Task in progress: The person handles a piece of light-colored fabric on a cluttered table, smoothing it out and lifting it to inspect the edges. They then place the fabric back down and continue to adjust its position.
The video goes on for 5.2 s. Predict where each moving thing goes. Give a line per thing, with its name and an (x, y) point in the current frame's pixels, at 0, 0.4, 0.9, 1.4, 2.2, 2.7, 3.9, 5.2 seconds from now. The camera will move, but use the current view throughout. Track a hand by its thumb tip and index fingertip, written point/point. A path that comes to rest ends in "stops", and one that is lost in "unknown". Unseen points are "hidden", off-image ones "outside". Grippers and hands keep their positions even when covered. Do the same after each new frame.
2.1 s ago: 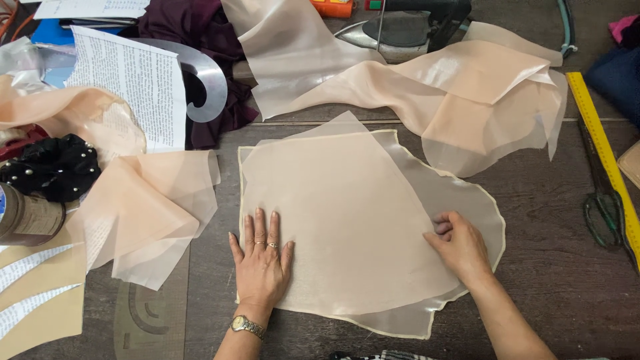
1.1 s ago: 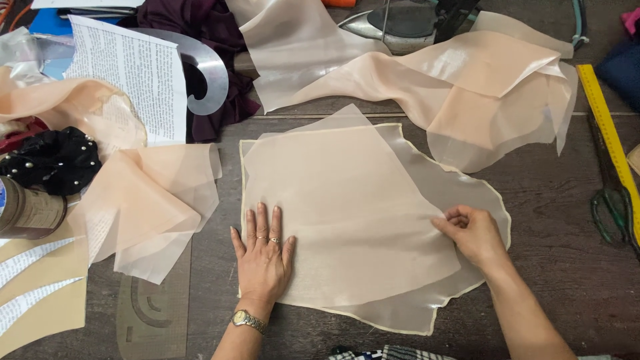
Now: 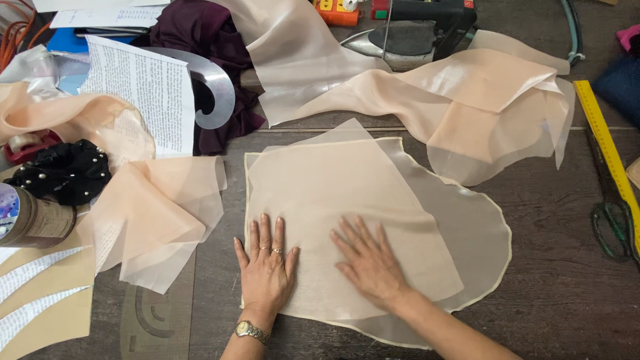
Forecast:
left hand: (297, 250)/(279, 218) (297, 250)/(280, 217) (298, 249)/(279, 218) (302, 248)/(282, 217) (293, 230)/(274, 200) (212, 312)/(208, 295) (243, 313)/(235, 305) (246, 310)/(237, 304)
right hand: (333, 265)/(329, 230) (353, 236)/(354, 206) (343, 199)/(341, 171) (380, 185)/(377, 163) (408, 189)/(404, 171) (356, 144)/(353, 142) (263, 221)/(261, 225) (261, 242)/(262, 246)

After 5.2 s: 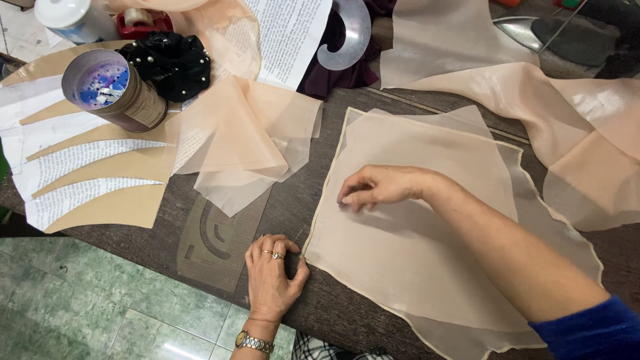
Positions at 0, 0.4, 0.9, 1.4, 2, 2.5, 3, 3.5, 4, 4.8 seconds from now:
peach sheer fabric panel: (420, 215) (421, 215) (420, 215) (421, 215) (422, 214) (423, 213) (421, 216) (412, 209) (409, 208) (419, 212)
hemmed sheer sleeve piece: (450, 238) (450, 238) (450, 238) (450, 238) (450, 238) (453, 236) (452, 235) (436, 233) stops
left hand: (301, 261)/(295, 252) (303, 261)/(295, 252) (302, 260)/(295, 251) (302, 260)/(296, 251) (302, 259)/(296, 250) (310, 258)/(309, 252) (309, 258)/(309, 252) (301, 248)/(292, 238) (299, 241)/(291, 239) (303, 245)/(290, 248)
right hand: (344, 203)/(339, 207) (340, 201)/(333, 203) (335, 223)/(328, 222) (333, 224)/(327, 221) (331, 247)/(324, 250) (351, 237)/(345, 236) (394, 313)/(404, 310) (541, 322)/(544, 323) (580, 342)/(560, 339) (510, 337)/(507, 347)

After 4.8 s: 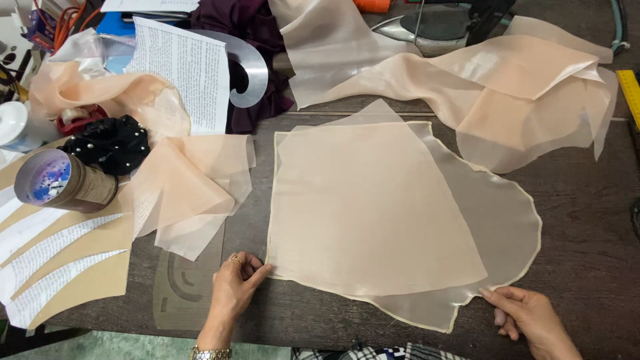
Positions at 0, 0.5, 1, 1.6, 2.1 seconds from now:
right hand: (485, 291)/(487, 302) (490, 283)/(485, 299) (485, 287)/(493, 313) (480, 291)/(483, 310) (479, 293)/(491, 310)

